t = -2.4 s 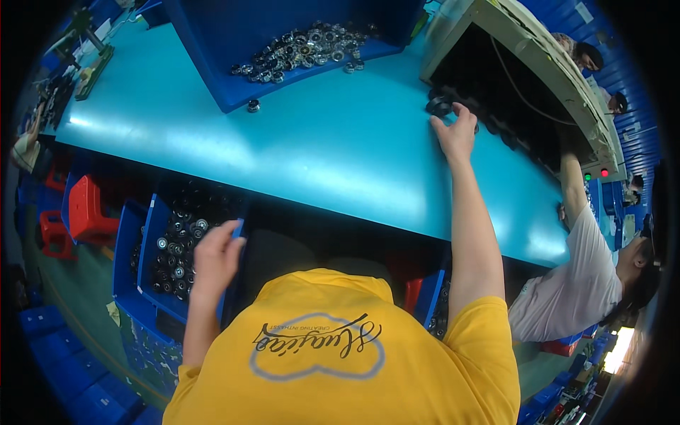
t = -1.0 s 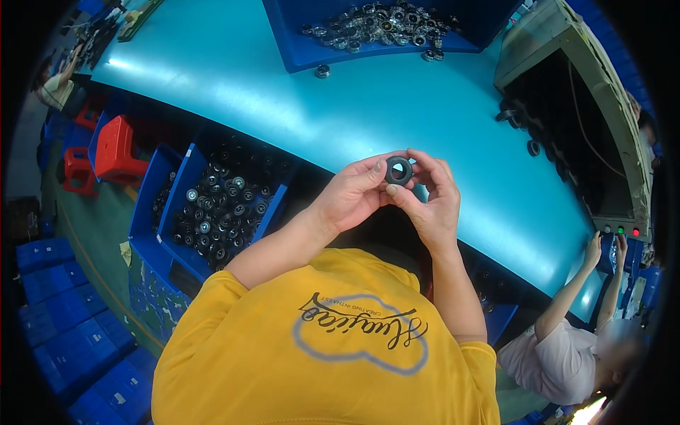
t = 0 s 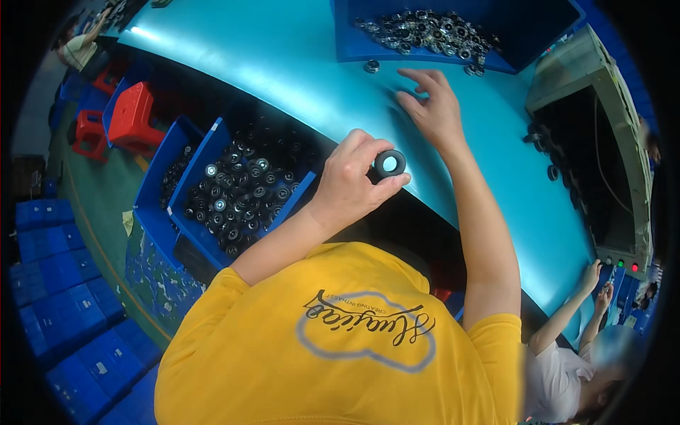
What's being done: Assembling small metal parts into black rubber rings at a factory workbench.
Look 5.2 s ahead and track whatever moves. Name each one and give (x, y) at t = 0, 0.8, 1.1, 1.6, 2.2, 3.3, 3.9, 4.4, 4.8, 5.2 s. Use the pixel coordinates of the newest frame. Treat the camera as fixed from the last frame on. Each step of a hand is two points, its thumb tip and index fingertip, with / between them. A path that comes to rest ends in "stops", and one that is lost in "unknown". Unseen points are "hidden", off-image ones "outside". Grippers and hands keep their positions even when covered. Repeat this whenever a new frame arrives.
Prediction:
black rubber ring: (390, 164) (376, 158) (402, 185) (418, 218) (413, 220) (402, 230) (402, 229) (401, 229) (406, 240) (407, 240)
shiny metal hub: (371, 67) (418, 136) (434, 199) (430, 225) (412, 222) (403, 233) (402, 230) (402, 230) (407, 241) (409, 239)
left hand: (402, 177)/(391, 151) (358, 146)/(388, 148) (386, 172)/(412, 174) (412, 209)/(432, 206) (415, 223)/(423, 213) (409, 238)/(418, 222) (407, 233)/(414, 224) (404, 230)/(411, 221) (400, 255)/(417, 223) (404, 253)/(418, 227)
right hand: (402, 96)/(403, 73) (411, 143)/(420, 122) (426, 209)/(436, 188) (419, 235)/(434, 215) (407, 242)/(423, 214) (408, 242)/(408, 229) stops

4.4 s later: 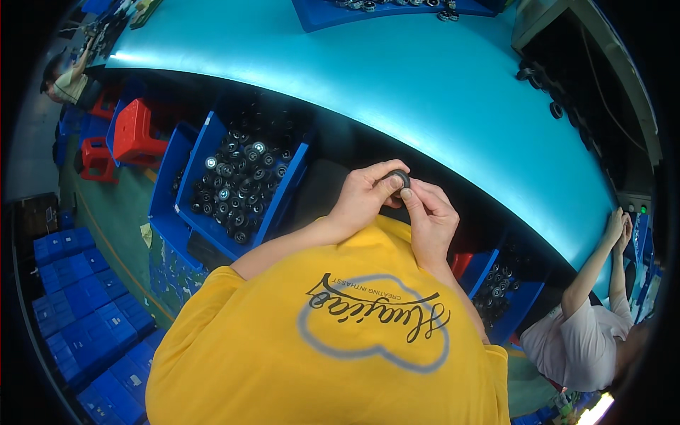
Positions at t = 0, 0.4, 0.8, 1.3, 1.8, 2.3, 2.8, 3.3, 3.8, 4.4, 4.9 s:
black rubber ring: (397, 181) (405, 193) (407, 193) (403, 186) (404, 184) (406, 181) (407, 178) (409, 189) (403, 181) (396, 183) (405, 186)
shiny metal hub: (397, 182) (406, 193) (408, 192) (404, 185) (405, 183) (406, 180) (407, 178) (410, 188) (403, 181) (396, 183) (405, 186)
left hand: (400, 181)/(407, 172) (401, 210)/(414, 173) (405, 208)/(415, 177) (404, 201)/(412, 179) (402, 203)/(414, 184) (415, 202)/(415, 191) (409, 195)/(416, 167) (409, 203)/(416, 175) (407, 195)/(412, 170) (399, 180)/(405, 172) (409, 203)/(413, 173)
right hand: (404, 194)/(406, 184) (408, 192)/(408, 180) (408, 193)/(406, 184) (405, 186)/(404, 180) (409, 189)/(409, 182) (423, 184)/(418, 184) (419, 184)/(413, 168) (408, 190)/(411, 180) (423, 183)/(410, 175) (413, 186)/(404, 180) (424, 183)/(410, 179)

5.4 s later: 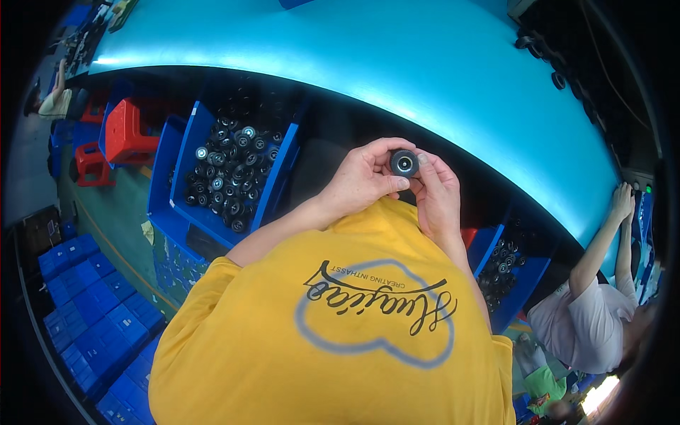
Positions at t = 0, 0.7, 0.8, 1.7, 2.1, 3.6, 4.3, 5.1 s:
black rubber ring: (404, 163) (227, 143) (224, 137) hidden hidden hidden hidden hidden
shiny metal hub: (404, 163) (227, 143) (224, 137) hidden hidden hidden hidden hidden
left hand: (409, 185)/(413, 149) (231, 150)/(227, 126) (229, 145)/(223, 121) (501, 97)/(510, 95) (505, 99)/(512, 96) (502, 105)/(508, 103) (504, 101)/(511, 99) (503, 92)/(510, 89)
right hand: (424, 158)/(411, 152) (497, 132)/(499, 122) (510, 120)/(515, 110) (536, 39)/(552, 40) (539, 4)/outside unknown

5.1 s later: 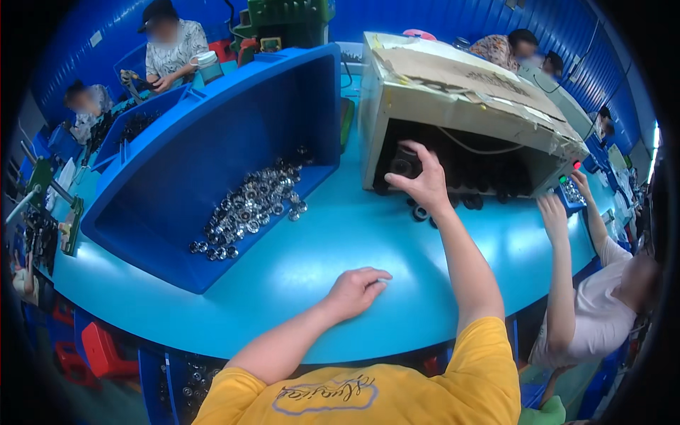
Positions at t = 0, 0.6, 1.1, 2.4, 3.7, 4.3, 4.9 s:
black rubber ring: hidden hidden (442, 187) (331, 239) (335, 240) (330, 242) (328, 243)
left hand: (383, 286)/(388, 278) (379, 275)/(382, 263) (379, 274)/(382, 261) (311, 230)/(335, 223) (347, 251)/(335, 224) (346, 250)/(329, 231) (348, 252)/(326, 233)
right hand: (393, 181)/(404, 146) (417, 234)/(431, 198) (430, 193)/(440, 177) (341, 251)/(336, 239) (328, 225)/(324, 209) (340, 228)/(327, 225) (336, 237)/(321, 239)

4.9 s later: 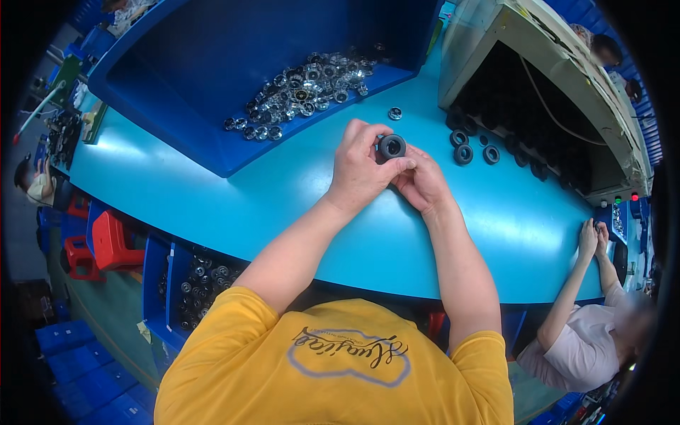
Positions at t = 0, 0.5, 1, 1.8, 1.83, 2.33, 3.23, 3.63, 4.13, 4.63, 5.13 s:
black rubber ring: (392, 148) (391, 147) (380, 127) (386, 135) (387, 135) (386, 132) (389, 136) (384, 135) (387, 134) (377, 137) (393, 138)
shiny metal hub: hidden hidden (400, 137) (398, 135) (397, 135) (391, 136) (389, 139) (383, 136) (387, 135) (377, 138) (394, 138)
left hand: (413, 165)/(392, 136) (410, 162)/(392, 134) (363, 120)/(385, 115) (377, 127)/(396, 121) (378, 127)/(397, 121) (387, 134)/(397, 125) (395, 139)/(399, 128) (389, 137)/(391, 126) (392, 135)/(397, 126) (382, 134)/(387, 125) (392, 149)/(396, 116)
right hand: (400, 145)/(382, 143) (405, 139)/(384, 140) (392, 147)/(401, 127) (393, 148)/(405, 120) (393, 148)/(404, 121) (391, 149)/(401, 131) (398, 141)/(392, 133) stops

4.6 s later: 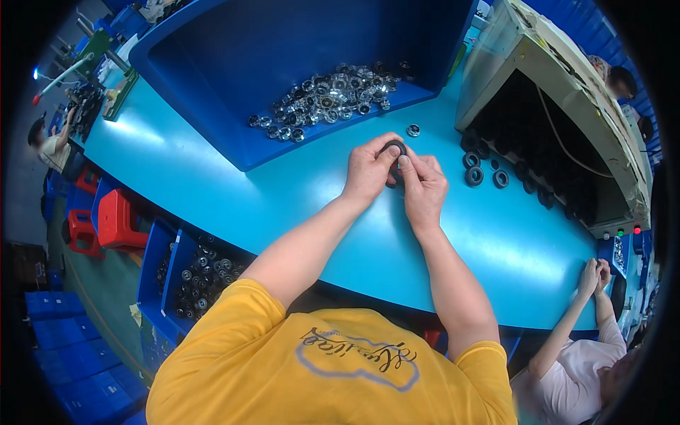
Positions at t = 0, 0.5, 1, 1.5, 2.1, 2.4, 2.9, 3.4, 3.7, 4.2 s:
black rubber ring: (394, 151) (409, 153) (407, 155) (410, 158) (408, 161) (409, 158) (410, 160) (409, 155) (398, 152) (191, 297)
shiny metal hub: (394, 152) (410, 153) (409, 154) (411, 157) (411, 158) (414, 158) (413, 157) (409, 155) (398, 152) (191, 297)
left hand: (399, 148)/(404, 141) (407, 164)/(414, 132) (405, 167)/(414, 141) (409, 168)/(416, 141) (407, 171)/(415, 148) (410, 170)/(416, 145) (400, 170)/(417, 146) (415, 169)/(415, 142) (410, 169)/(405, 142) (197, 306)/(186, 285)
right hand: (403, 160)/(405, 147) (411, 155)/(410, 147) (408, 158)/(410, 152) (410, 156)/(409, 151) (413, 156)/(409, 152) (417, 157)/(412, 151) (412, 157)/(410, 152) (418, 160)/(411, 148) (425, 156)/(421, 144) (411, 137)/(423, 120)

